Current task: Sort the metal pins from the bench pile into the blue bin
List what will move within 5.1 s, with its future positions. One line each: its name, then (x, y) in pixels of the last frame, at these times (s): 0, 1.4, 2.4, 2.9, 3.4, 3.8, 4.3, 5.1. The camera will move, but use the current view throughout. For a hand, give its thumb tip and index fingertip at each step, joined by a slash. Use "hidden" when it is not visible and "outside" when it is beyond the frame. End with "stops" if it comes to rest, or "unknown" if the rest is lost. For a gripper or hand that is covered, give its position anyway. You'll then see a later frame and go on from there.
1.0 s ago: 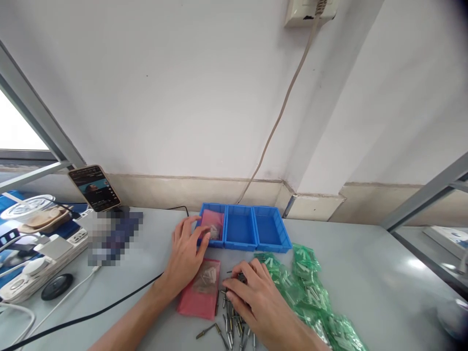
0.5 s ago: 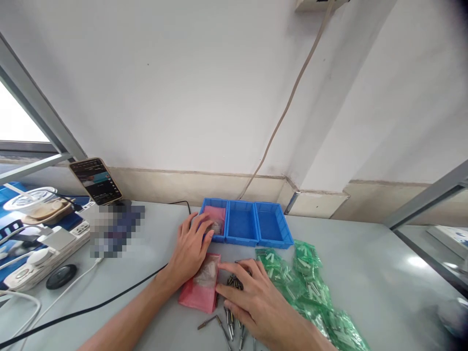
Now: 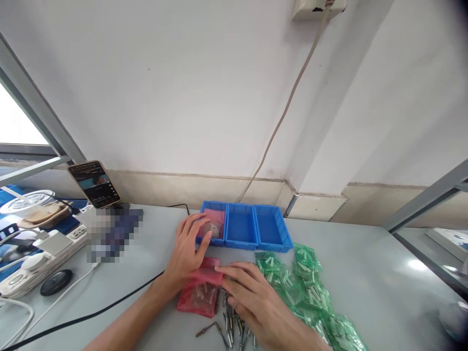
pink zip bag of small parts: (208, 274) (243, 258) stops
left hand: (208, 233)/(211, 222) (221, 260)/(236, 253) (230, 259)/(232, 258) (230, 258)/(231, 257) (229, 256)/(229, 259) (234, 259)/(231, 261) (237, 262)/(237, 258) (238, 266)/(239, 258)
right hand: (232, 297)/(214, 282) (254, 247)/(247, 251) (251, 256)/(246, 264) (251, 257)/(245, 264) (248, 260)/(248, 271) (249, 259)/(246, 268) (248, 260)/(246, 272) (249, 260)/(246, 268)

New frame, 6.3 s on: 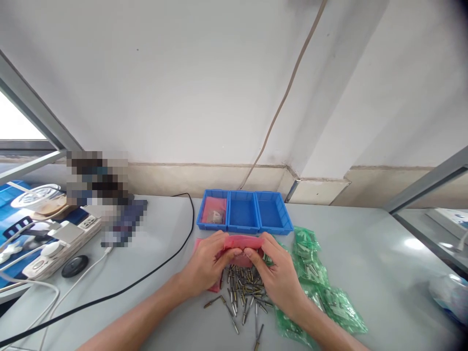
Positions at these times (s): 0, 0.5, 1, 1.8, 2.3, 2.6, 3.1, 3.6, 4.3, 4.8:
pink zip bag of small parts: (242, 248) (243, 235) (242, 241) (245, 239) (238, 236) (216, 217) (217, 210) stops
pink zip bag of small parts: (216, 286) (216, 286) (216, 286) (216, 286) (216, 286) (216, 286) (216, 286) (216, 286) (236, 253) (232, 242)
left hand: (238, 248)/(244, 247) (223, 236)/(232, 218) (230, 237)/(231, 244) (226, 240)/(239, 233) (224, 231)/(223, 219) (209, 215)/(212, 212) (215, 218)/(216, 204) (219, 225)/(222, 212) (222, 237)/(226, 222) (231, 236)/(227, 246)
right hand: (250, 247)/(251, 259) (258, 236)/(250, 235) (254, 236)/(257, 248) (259, 233)/(257, 226) (254, 237)/(248, 236) (255, 235)/(250, 233) (245, 252)/(238, 258) (229, 282)/(217, 269) (258, 237)/(243, 232) (251, 243)/(248, 244)

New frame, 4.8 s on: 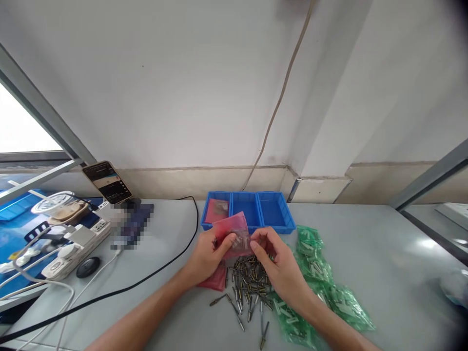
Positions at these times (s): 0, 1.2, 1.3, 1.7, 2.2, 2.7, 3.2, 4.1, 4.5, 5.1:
pink zip bag of small parts: (233, 237) (243, 242) (243, 241) (243, 245) (246, 252) (251, 241) (239, 233) (250, 240) (246, 240) (244, 232)
left hand: (234, 235)/(230, 245) (237, 240)/(239, 243) (237, 240)/(239, 242) (237, 241)/(240, 243) (238, 241)/(240, 244) (229, 246)/(246, 236) (231, 234)/(228, 242) (229, 247)/(244, 231) (230, 238)/(239, 233) (233, 240)/(236, 237)
right hand: (253, 240)/(251, 242) (258, 236)/(252, 236) (256, 237)/(251, 237) (256, 237)/(249, 238) (256, 237)/(249, 239) (263, 232)/(259, 233) (260, 237)/(256, 227) (260, 233)/(263, 231) (259, 234)/(254, 240) (256, 235)/(257, 242)

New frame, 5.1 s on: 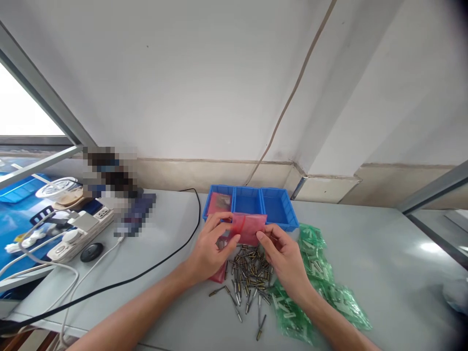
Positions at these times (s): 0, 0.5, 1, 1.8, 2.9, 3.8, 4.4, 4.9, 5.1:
pink zip bag of small parts: (248, 228) (246, 233) (246, 234) (247, 236) (241, 232) (247, 224) (218, 201) (220, 202) (221, 203)
left hand: (236, 235)/(238, 232) (237, 234)/(236, 236) (237, 233)/(234, 240) (242, 263)/(236, 250) (231, 233)/(240, 227) (230, 239)/(243, 222) (213, 210)/(212, 196) (216, 213)/(216, 200) (217, 214)/(218, 202)
right hand: (259, 231)/(259, 239) (257, 234)/(260, 243) (256, 236)/(260, 247) (258, 234)/(260, 247) (253, 236)/(248, 231) (264, 225)/(259, 235) (261, 227)/(255, 231) (255, 231)/(250, 239) (255, 231)/(249, 239)

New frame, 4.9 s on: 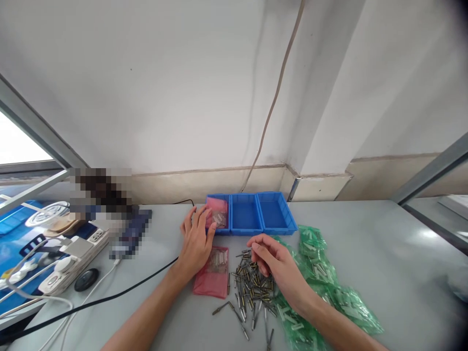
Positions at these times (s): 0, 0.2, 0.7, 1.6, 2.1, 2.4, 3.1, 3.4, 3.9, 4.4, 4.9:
pink zip bag of small parts: (213, 272) (213, 272) (213, 272) (213, 272) (213, 272) (216, 267) (231, 248) (239, 248) (244, 241) (248, 249) (245, 235)
left hand: (213, 224)/(212, 210) (214, 224)/(214, 212) (214, 225)/(218, 215) (217, 227)/(218, 215) (216, 226)/(217, 213) (217, 226)/(212, 207) (218, 239)/(225, 224) (223, 241)/(234, 234) (233, 249)/(238, 247) (234, 261)/(237, 261) (234, 258)/(249, 245)
right hand: (252, 240)/(249, 248) (252, 240)/(248, 248) (246, 260)/(240, 270) (234, 289)/(225, 277) (229, 313)/(221, 287) (233, 294)/(222, 279) (253, 250)/(237, 246) (256, 245)/(244, 241) (254, 241)/(250, 245) (259, 237)/(265, 257) (265, 232)/(258, 242)

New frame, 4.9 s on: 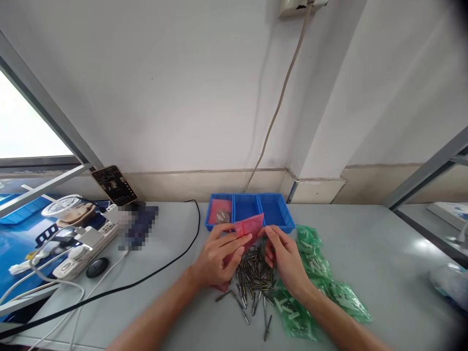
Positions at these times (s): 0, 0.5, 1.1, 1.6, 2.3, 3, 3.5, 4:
pink zip bag of small parts: (248, 230) (246, 232) (257, 240) (247, 234) (232, 219) (221, 210) stops
pink zip bag of small parts: (222, 285) (222, 285) (222, 285) (222, 285) (222, 285) (222, 285) (222, 285) (218, 262)
left hand: (238, 249)/(252, 237) (232, 234)/(240, 228) (245, 253)/(246, 244) (229, 237)/(244, 230) (227, 225)/(232, 219) (218, 218)/(219, 206) (225, 228)/(229, 214) (233, 231)/(228, 210)
right hand: (266, 226)/(260, 236) (259, 232)/(253, 228) (264, 226)/(262, 226) (261, 229)/(260, 240) (259, 234)/(249, 224) (243, 264)/(235, 261) (238, 277)/(229, 265) (244, 262)/(230, 254)

